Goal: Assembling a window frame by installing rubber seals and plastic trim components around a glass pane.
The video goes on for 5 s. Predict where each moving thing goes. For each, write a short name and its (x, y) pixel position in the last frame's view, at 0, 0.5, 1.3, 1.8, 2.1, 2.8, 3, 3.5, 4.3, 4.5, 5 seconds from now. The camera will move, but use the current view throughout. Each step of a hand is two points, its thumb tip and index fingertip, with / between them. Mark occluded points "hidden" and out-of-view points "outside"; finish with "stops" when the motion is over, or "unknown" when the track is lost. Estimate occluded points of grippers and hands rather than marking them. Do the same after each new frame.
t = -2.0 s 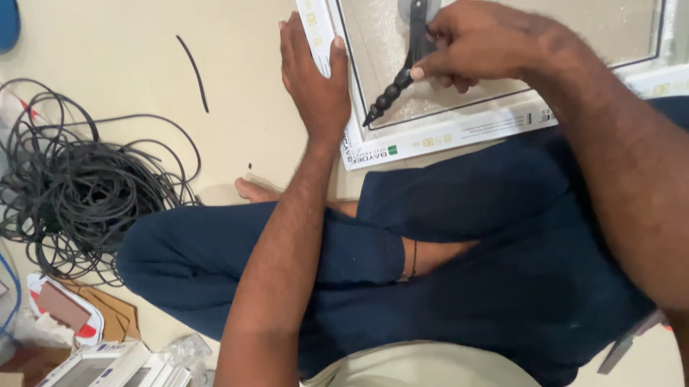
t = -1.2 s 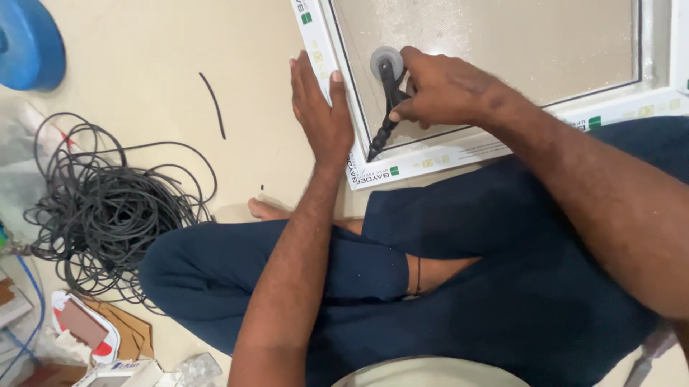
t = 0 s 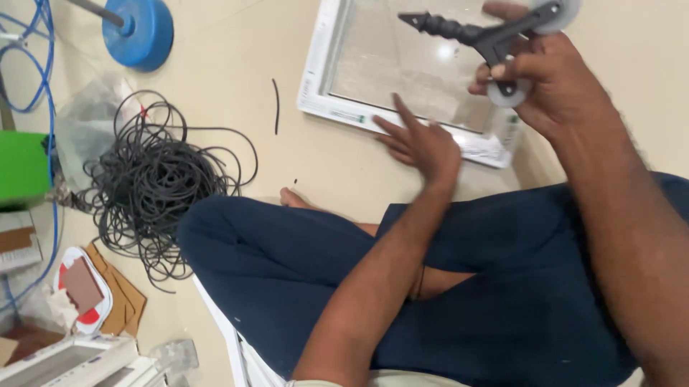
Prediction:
white window frame with pane: (422, 45) (459, 32) (455, 59) (455, 67) (457, 66) (458, 67) (460, 65) (460, 65) (453, 64) (454, 56) (454, 53)
black two-wheeled spline roller: (490, 41) (397, 43) (376, 56) (378, 75) (376, 60) (376, 64) (378, 68) (375, 58) (367, 70) (358, 47) (357, 53)
left hand: (429, 126)/(390, 98) (328, 82)/(316, 56) (342, 110)/(329, 94) (344, 113)/(333, 95) (344, 114)/(335, 95) (345, 113)/(335, 94) (346, 112)/(337, 92) (345, 114)/(338, 91) (338, 114)/(333, 87) (340, 109)/(333, 85) (340, 109)/(333, 82)
right hand: (500, 66)/(493, 13) (422, 76)/(422, 68) (403, 92)/(397, 99) (399, 106)/(394, 109) (405, 96)/(400, 99) (404, 97)/(400, 102) (407, 101)/(406, 109) (407, 93)/(410, 98) (395, 101)/(403, 106) (399, 81)/(400, 80) (400, 86)/(404, 83)

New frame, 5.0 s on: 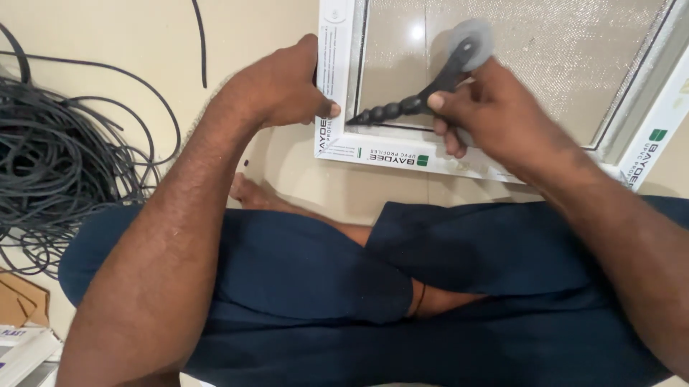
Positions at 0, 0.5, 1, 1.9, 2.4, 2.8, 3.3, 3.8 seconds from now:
white window frame with pane: (501, 27) (497, 26) (495, 16) outside outside outside outside outside
black two-wheeled spline roller: (433, 99) (445, 94) (432, 104) outside outside outside outside outside
left hand: (332, 110)/(320, 60) (330, 109)/(317, 59) (328, 108)/(316, 67) (378, 49)/(369, 47) outside outside (336, 21)/outside (347, 22)/outside
right hand: (438, 96)/(440, 86) (433, 87)/(442, 80) (423, 97)/(431, 83) outside outside outside outside outside

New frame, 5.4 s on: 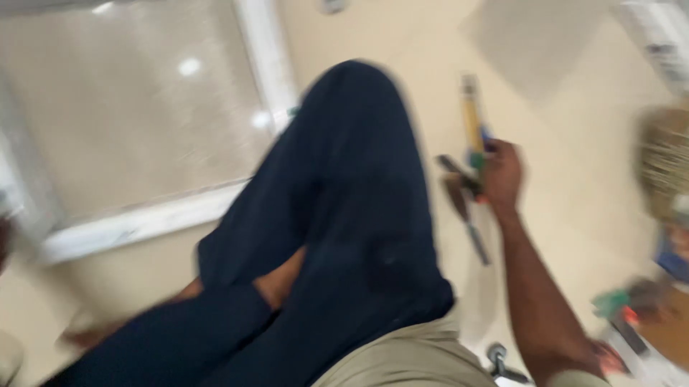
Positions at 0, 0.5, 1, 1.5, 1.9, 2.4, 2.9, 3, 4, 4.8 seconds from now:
white window frame with pane: (145, 102) (269, 85) (249, 101) (220, 112) (230, 108) (234, 106) (229, 106) (228, 106) (267, 104) (247, 98)
blue-handled scissors: (487, 140) (410, 146) (314, 153) (191, 162) (192, 169) (196, 165) (198, 163) (200, 162) (211, 136) (192, 156)
left hand: (122, 148)/(115, 150) (122, 150)/(118, 165) (96, 131)/(106, 143) (101, 133)/(112, 147) (102, 135)/(122, 143) (107, 130)/(124, 138) (113, 135)/(129, 140) (111, 135)/(127, 139) (149, 160)/(127, 146) (143, 180)/(127, 155)

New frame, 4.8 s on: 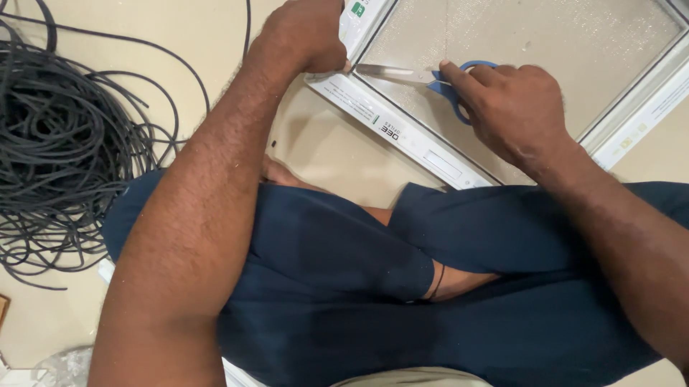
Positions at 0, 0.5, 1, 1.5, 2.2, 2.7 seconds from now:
white window frame with pane: (511, 48) (513, 40) (496, 45) (452, 20) outside outside
blue-handled scissors: (433, 78) (429, 75) (638, 11) outside (530, 37) (558, 8)
left hand: (339, 66)/(334, 26) (339, 66)/(333, 27) (338, 44)/(326, 25) (328, 30)/outside outside (410, 30)/(410, 3)
right hand: (455, 101)/(445, 66) (459, 97)/(443, 61) outside outside (545, 86)/(561, 28) (558, 55)/(575, 9)

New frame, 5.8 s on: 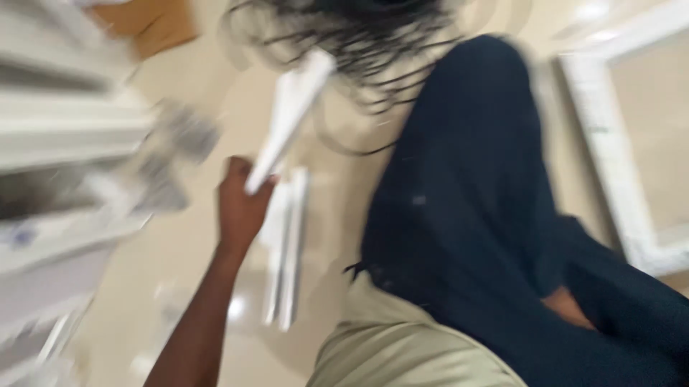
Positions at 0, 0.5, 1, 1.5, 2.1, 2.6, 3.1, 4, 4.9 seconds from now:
white window frame with pane: (662, 140) (662, 140) (662, 140) outside (630, 124) (630, 113) (629, 117) (627, 106) (615, 145)
white plastic trim strip: (291, 118) outside outside outside outside outside outside outside outside
left hand: (273, 178)/(251, 170) outside outside outside (647, 225)/outside outside outside (656, 261)/outside (670, 269)/outside
right hand: (668, 197)/(685, 183) outside outside outside outside outside outside outside outside

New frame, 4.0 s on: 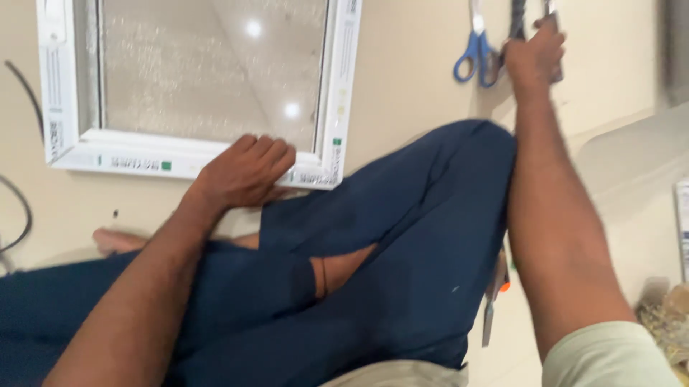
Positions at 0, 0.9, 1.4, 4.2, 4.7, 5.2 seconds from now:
white window frame with pane: (210, 54) (254, 73) (258, 71) hidden hidden (302, 12)
white plastic trim strip: (199, 148) (178, 159) (161, 166) (187, 176) stops
claw hammer: (552, 22) (550, 24) (353, 137) (230, 142) (193, 148) (284, 79)
left hand: (287, 191)/(285, 153) (293, 191)/(271, 159) (289, 190)/(264, 159) unknown
right hand: (509, 43)/(542, 22) (544, 47)/(538, 58) (379, 162)/(369, 129) (266, 159)/(246, 120) (232, 155)/(211, 115) (323, 115)/(313, 68)

